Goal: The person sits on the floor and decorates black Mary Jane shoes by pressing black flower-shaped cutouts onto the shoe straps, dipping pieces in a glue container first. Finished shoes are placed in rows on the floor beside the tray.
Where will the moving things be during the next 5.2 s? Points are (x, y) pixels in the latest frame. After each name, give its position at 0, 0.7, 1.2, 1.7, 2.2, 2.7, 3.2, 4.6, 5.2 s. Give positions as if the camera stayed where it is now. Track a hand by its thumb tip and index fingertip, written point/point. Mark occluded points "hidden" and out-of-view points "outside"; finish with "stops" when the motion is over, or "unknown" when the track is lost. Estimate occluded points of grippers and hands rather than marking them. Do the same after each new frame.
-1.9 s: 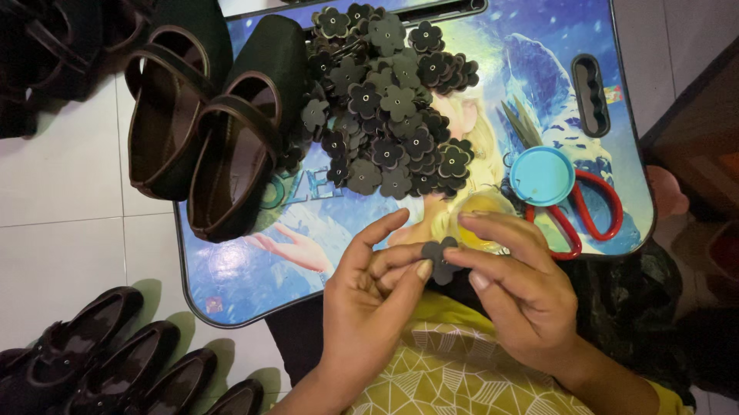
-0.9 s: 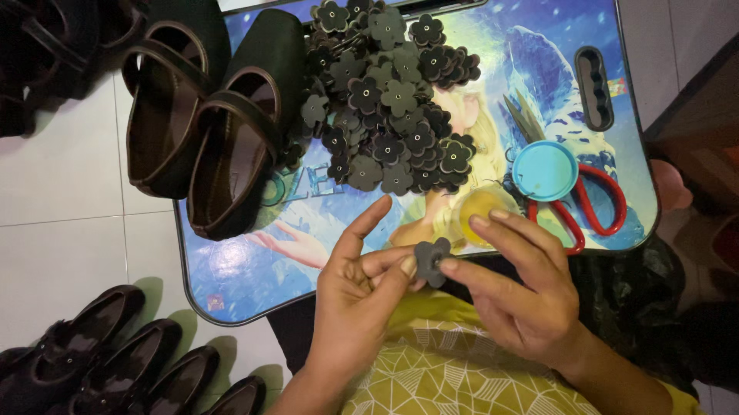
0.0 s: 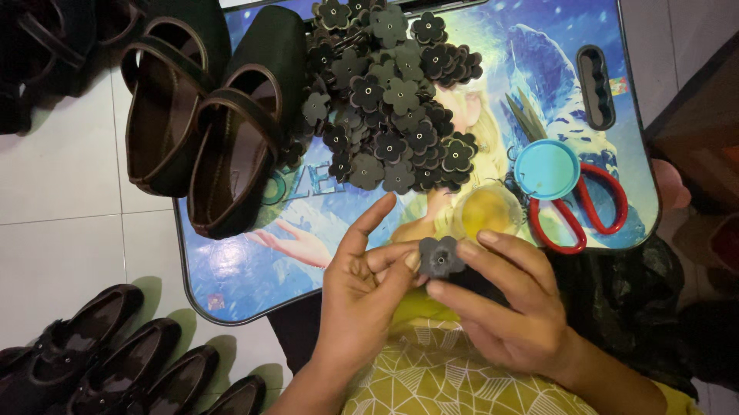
black Mary Jane shoe: (246, 123) (246, 123) (231, 136) (282, 264) (269, 271) (273, 266) (281, 261) (284, 287) (182, 291)
black flower cutout: (441, 258) (433, 262) (415, 262) (302, 310) (297, 313) (286, 308) (286, 298) (288, 315) (261, 259)
left hand: (412, 259)/(389, 201) (311, 205)/(281, 176) (261, 197)/(239, 219) (287, 330)/(282, 308) (292, 361)/(277, 320) (277, 321)/(272, 330) (277, 301)/(262, 334) (256, 286)/(225, 270) (79, 342)/(179, 306)
right hand: (464, 299)/(442, 286) (453, 269)/(499, 203) (437, 269)/(478, 188) (313, 305)/(297, 225) (307, 310)/(290, 229) (300, 305)/(285, 223) (307, 298)/(305, 215) (337, 294)/(325, 228) (512, 241)/(520, 212)

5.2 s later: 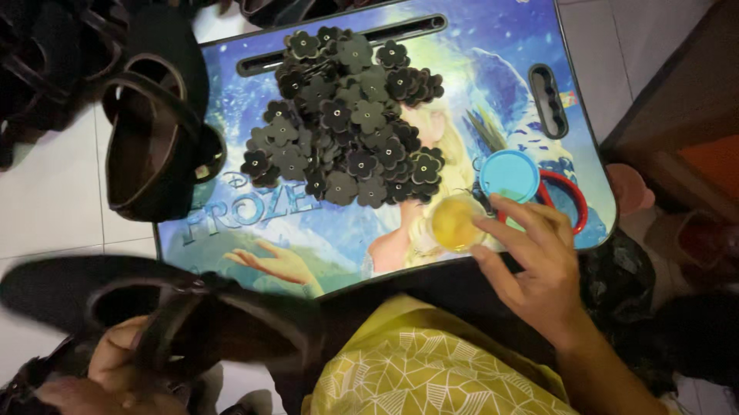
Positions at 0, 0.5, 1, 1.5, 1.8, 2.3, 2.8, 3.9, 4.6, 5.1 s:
black Mary Jane shoe: (162, 314) (247, 261) (244, 266) (244, 266) (244, 266) (244, 266) (244, 266) (244, 266) (243, 267) (247, 316)
black flower cutout: (239, 276) (219, 238) (217, 238) (217, 238) (217, 238) (217, 238) (217, 238) (217, 238) (214, 243) hidden
black flower cutout: hidden hidden hidden hidden (403, 217) (437, 270) (428, 279) (404, 282) (318, 295) (267, 336)
left hand: (54, 369)/(159, 330) (226, 285)/(214, 304) (375, 174)/(366, 169) (370, 184)/(369, 150) (387, 223)/(380, 193) (415, 278)/(409, 239) (401, 289)/(394, 238) (375, 289)/(370, 239) (279, 312)/(237, 302) (264, 348)/(244, 336)
right hand: (480, 245)/(483, 217) (458, 260)/(467, 225) (443, 264)/(459, 228) (453, 277)/(476, 244) (449, 281)/(473, 251) (483, 286)/(455, 271) (470, 294)/(443, 281) (452, 301)/(429, 287) (348, 292)/(329, 236) (292, 324)/(239, 268)

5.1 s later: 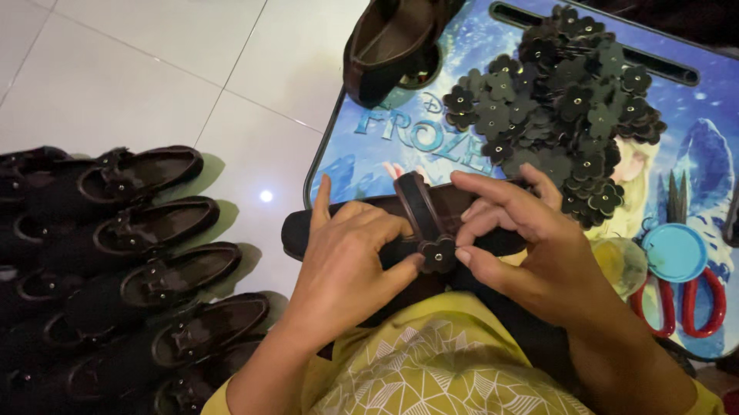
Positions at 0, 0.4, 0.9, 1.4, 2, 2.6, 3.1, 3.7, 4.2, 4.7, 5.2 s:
black Mary Jane shoe: (410, 228) (403, 224) (404, 222) (402, 223) (409, 206) (399, 201) (393, 204) (392, 175) stops
black flower cutout: hidden hidden hidden hidden (417, 163) (409, 165) (400, 169) (397, 134) stops
black flower cutout: (438, 256) (436, 245) (436, 237) (434, 245) hidden hidden hidden hidden hidden hidden hidden
black flower cutout: hidden hidden hidden hidden hidden hidden hidden (595, 242) (512, 291) (510, 282) (528, 283)
left hand: (416, 265)/(403, 244) (434, 286)/(401, 244) (432, 249)/(403, 242) (430, 257)/(402, 251) (430, 248)/(412, 241) (429, 229)/(407, 233) (415, 242)/(408, 221) (464, 276)/(470, 258) (507, 292)/(511, 262) (502, 285)/(504, 258) (516, 281)/(520, 254)
right hand: (463, 260)/(457, 182) (458, 246)/(450, 176) (459, 244)/(449, 176) (453, 255)/(462, 175) (485, 274)/(553, 169) (585, 250)/(710, 166) (573, 114)/(661, 2) (611, 258)/(625, 247) (595, 299)/(632, 276) (591, 299)/(630, 277) (587, 313)/(627, 300)

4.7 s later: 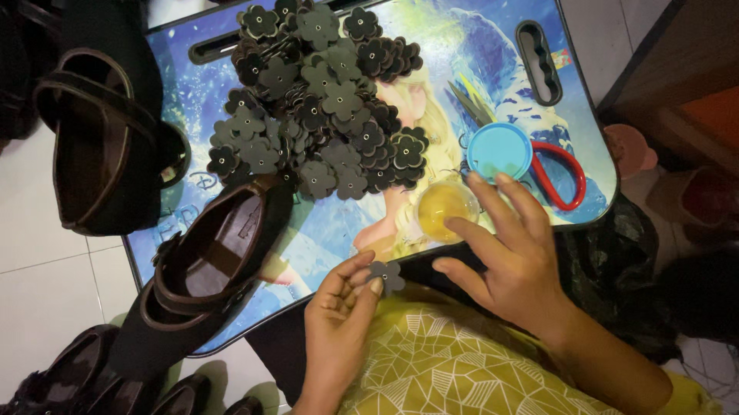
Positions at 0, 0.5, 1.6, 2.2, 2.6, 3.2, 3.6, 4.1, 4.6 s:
black Mary Jane shoe: (202, 279) (202, 279) (202, 279) (202, 279) (202, 279) (202, 279) (197, 281) (185, 268) (185, 269)
black flower cutout: (385, 278) (394, 272) (400, 289) (385, 294) (363, 306) (296, 302) (223, 280) (169, 248) (151, 248)
left hand: (376, 288)/(369, 258) (379, 281)/(375, 248) (378, 305)/(368, 249) (361, 311)/(351, 254) (331, 325)/(322, 267) (213, 349)/(192, 332) (187, 315)/(146, 293) (102, 262)/(98, 215) (126, 258)/(85, 205)
right hand: (437, 262)/(453, 221) (442, 277)/(464, 242) (428, 305)/(400, 286) (411, 317)/(375, 308) (410, 332)/(384, 329) (311, 307)/(271, 249) (231, 275)/(182, 196) (173, 240)/(103, 170) (156, 234)/(69, 173)

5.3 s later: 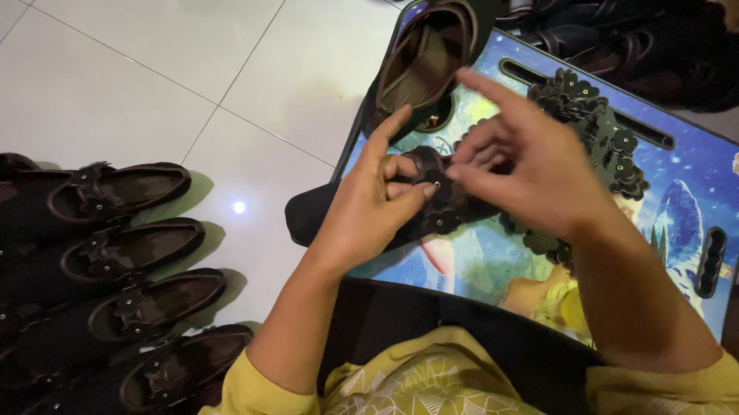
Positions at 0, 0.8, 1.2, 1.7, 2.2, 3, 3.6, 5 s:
black Mary Jane shoe: (410, 205) (407, 217) (409, 219) (407, 217) (407, 219) (409, 241) stops
black flower cutout: (439, 221) hidden hidden hidden hidden hidden (444, 278) (444, 278)
black flower cutout: (436, 184) (436, 244) (435, 237) (432, 231) (432, 240) (432, 269) stops
left hand: (430, 193)/(403, 109) (433, 248)/(395, 167) (434, 239)/(410, 179) (430, 232)/(406, 176) (431, 238)/(407, 175) (411, 257)/(359, 200) (527, 243)/(551, 213) (544, 288)/(528, 222)
right hand: (457, 172)/(465, 66) (570, 260)/(696, 241) (429, 268)/(485, 186) (428, 264)/(477, 178) (450, 288)/(562, 236) (660, 323)/outside (592, 345)/(630, 317) (580, 344)/(613, 316)

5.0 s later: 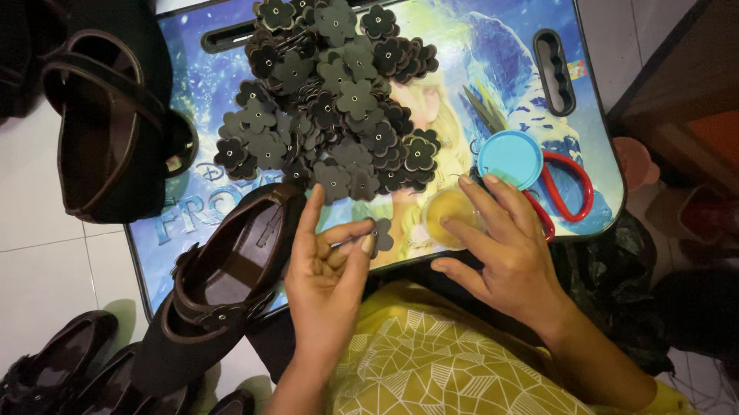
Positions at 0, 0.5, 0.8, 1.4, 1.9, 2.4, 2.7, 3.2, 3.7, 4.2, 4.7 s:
black Mary Jane shoe: (217, 290) (217, 290) (217, 290) (217, 290) (217, 290) (217, 290) (217, 290) (217, 290) (217, 290) (230, 296) (255, 310)
black flower cutout: (186, 258) (186, 258) (186, 258) (186, 258) (186, 258) (186, 258) (186, 258) (186, 258) (186, 258) (207, 264) (259, 292)
black flower cutout: (376, 235) (388, 242) (399, 246) (401, 288) (386, 305) (361, 310) (354, 316) (330, 340) (271, 324) (258, 309) (284, 336)
left hand: (362, 244)/(313, 191) (378, 254)/(333, 201) (381, 259)/(342, 203) (379, 302)/(336, 231) (359, 315)/(308, 241) (332, 321)/(282, 253) (327, 327)/(275, 258) (293, 351)/(254, 277) (213, 361)/(213, 337) (213, 313)/(172, 281) (246, 349)/(214, 309)
right hand: (436, 266)/(449, 220) (449, 290)/(468, 247) (457, 312)/(464, 274) (431, 293)/(406, 279) (422, 306)/(393, 293) (403, 320)/(371, 314) (392, 321)/(355, 312) (351, 329)/(341, 333) (302, 321)/(269, 258) (277, 305)/(240, 221) (298, 333)/(267, 255)

